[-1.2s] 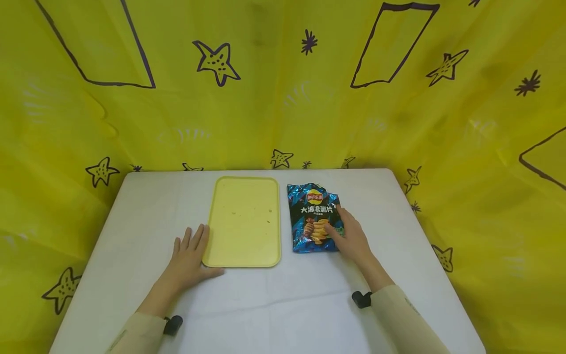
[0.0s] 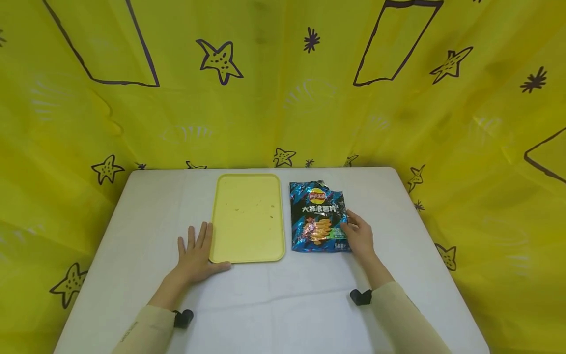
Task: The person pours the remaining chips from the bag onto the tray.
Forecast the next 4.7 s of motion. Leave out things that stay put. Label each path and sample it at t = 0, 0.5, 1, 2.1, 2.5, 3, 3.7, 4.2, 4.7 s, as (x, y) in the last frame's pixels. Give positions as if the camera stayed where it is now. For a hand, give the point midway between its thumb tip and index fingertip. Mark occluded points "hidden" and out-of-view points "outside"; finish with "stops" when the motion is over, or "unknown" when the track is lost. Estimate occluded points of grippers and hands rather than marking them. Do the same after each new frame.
blue Lay's chip bag: (318, 217) (315, 217) (312, 212) (305, 207) (301, 207) (293, 205) (287, 203) (284, 204) (282, 206)
right hand: (349, 217) (348, 214) (347, 207) (337, 199) (331, 196) (321, 192) (309, 186) (303, 186) (296, 186)

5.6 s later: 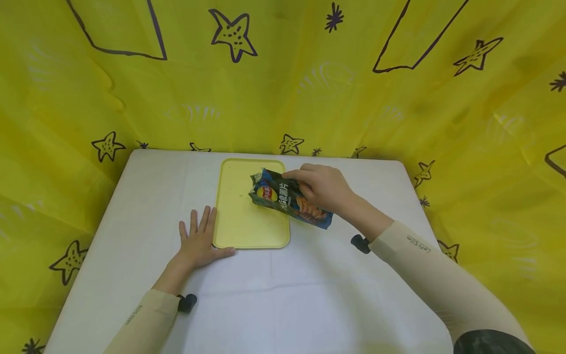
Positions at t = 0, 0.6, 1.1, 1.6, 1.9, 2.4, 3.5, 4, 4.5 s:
blue Lay's chip bag: (289, 198) (287, 196) (284, 195) (285, 195) (287, 195) (287, 195) (278, 193) (274, 194) (274, 198)
right hand: (295, 179) (291, 176) (286, 175) (284, 175) (284, 176) (281, 175) (270, 178) (266, 176) (265, 179)

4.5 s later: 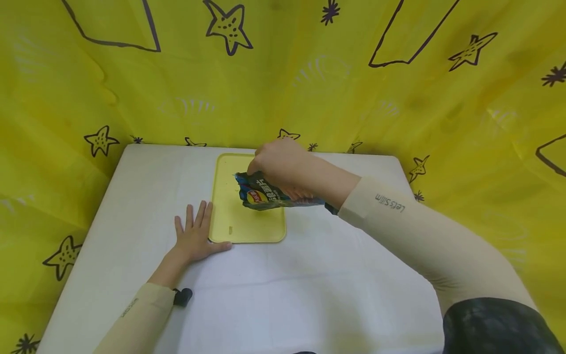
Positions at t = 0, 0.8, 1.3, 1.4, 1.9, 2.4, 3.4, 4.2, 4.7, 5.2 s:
blue Lay's chip bag: (270, 193) (263, 191) (265, 193) (264, 192) (259, 192) (259, 194) (258, 197) (258, 198) (256, 194) (255, 194)
right hand: (261, 173) (264, 185) (265, 188) (266, 190) (262, 191) (265, 190) (263, 193) (261, 192) stops

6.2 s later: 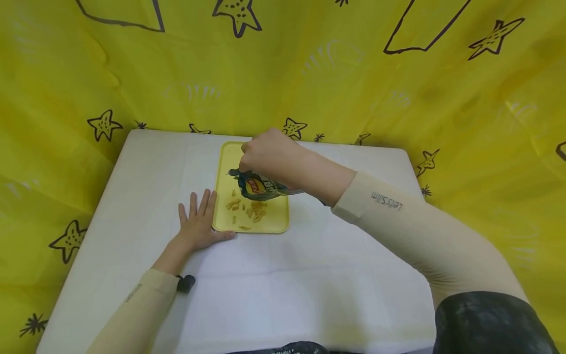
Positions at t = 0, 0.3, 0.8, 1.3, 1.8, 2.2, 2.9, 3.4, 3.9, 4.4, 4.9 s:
right hand: (268, 184) (262, 184) (259, 182) (256, 182) (258, 179) (260, 177) (260, 182) (256, 181) (257, 179) (252, 175) (255, 180)

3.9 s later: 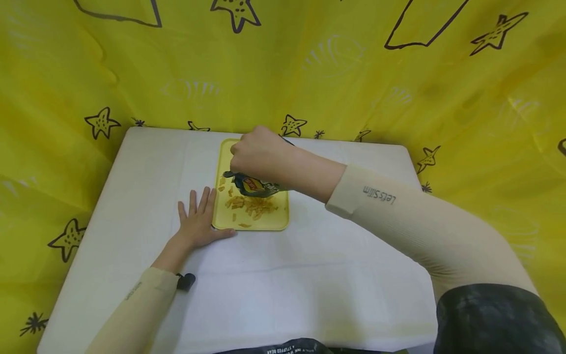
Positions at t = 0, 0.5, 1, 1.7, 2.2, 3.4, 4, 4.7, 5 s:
right hand: (257, 177) (252, 173) (254, 179) (250, 179) (250, 176) (247, 171) (252, 175) (253, 176) (248, 171)

